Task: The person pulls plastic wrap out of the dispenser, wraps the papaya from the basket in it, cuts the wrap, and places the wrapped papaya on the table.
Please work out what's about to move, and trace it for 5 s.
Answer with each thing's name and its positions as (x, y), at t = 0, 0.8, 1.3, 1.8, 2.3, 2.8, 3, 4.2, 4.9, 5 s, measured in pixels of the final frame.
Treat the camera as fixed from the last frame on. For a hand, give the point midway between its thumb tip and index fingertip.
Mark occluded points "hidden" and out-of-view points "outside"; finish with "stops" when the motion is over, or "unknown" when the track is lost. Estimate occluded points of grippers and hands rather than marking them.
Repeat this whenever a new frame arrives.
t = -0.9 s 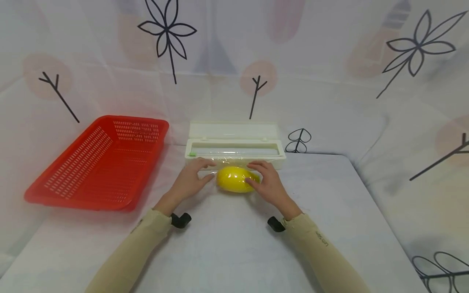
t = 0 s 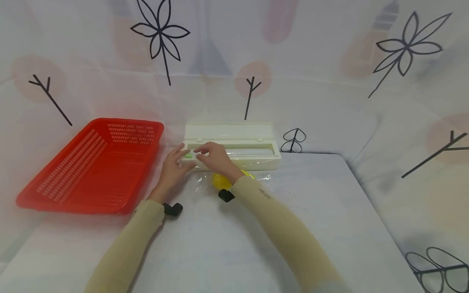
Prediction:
right hand: (202, 154) (190, 156) (196, 156) (197, 156) (194, 155) (199, 156) (200, 156) (191, 155) stops

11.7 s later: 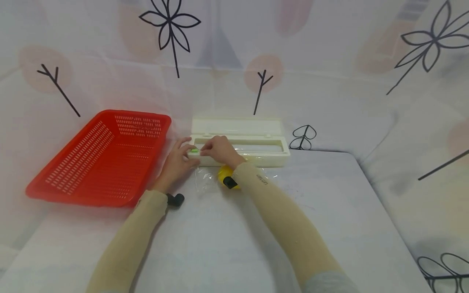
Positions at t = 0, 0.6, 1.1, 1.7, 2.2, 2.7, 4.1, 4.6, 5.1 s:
right hand: (207, 153) (211, 151) (208, 154) (202, 150) (207, 150) (206, 151) (210, 151) (217, 151) (264, 150)

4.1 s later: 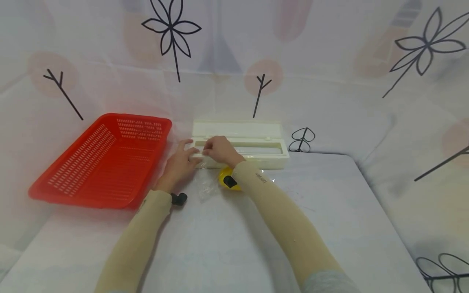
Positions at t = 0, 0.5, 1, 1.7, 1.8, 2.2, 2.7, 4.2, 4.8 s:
clear plastic wrap sheet: (233, 177) (233, 177) (233, 177) (233, 177) (233, 177) (239, 174) (239, 175) (237, 188) (242, 186)
left hand: (207, 156) (206, 155) (205, 154) (205, 156) (206, 155) (208, 157) (208, 158) (211, 172) (241, 188)
right hand: (210, 153) (217, 153) (263, 152) (289, 153) (287, 152) (275, 158) (277, 156) (272, 190) (272, 191)

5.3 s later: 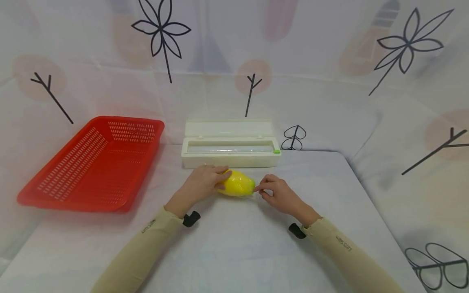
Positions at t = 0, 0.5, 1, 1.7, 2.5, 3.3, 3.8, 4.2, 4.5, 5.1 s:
left hand: (235, 181) (236, 180) (242, 189) (242, 200) (249, 199) (252, 194) (251, 183) (243, 179) (241, 181) (240, 185)
right hand: (263, 195) (267, 183) (256, 189) (256, 190) (253, 202) (252, 195) (252, 193) (253, 181) (250, 183) (248, 187)

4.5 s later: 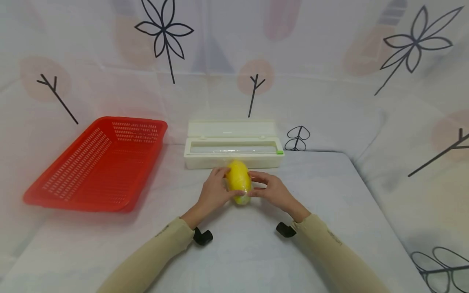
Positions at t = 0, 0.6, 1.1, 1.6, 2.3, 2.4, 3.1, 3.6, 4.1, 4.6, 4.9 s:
yellow papaya: (239, 181) (238, 188) (236, 188) (236, 187) (243, 190) (244, 192) (247, 198) (246, 197) (246, 195) (248, 195) (250, 196)
clear plastic wrap sheet: (239, 181) (237, 186) (236, 187) (236, 186) (246, 188) (247, 191) (251, 198) stops
left hand: (244, 182) (243, 186) (241, 184) (241, 185) (244, 192) (244, 194) (248, 194) (253, 203) (255, 203) (261, 206) (264, 201)
right hand: (253, 184) (251, 188) (248, 189) (248, 188) (274, 178) (277, 175) (274, 192) (270, 204) (264, 211) (259, 206) (262, 201)

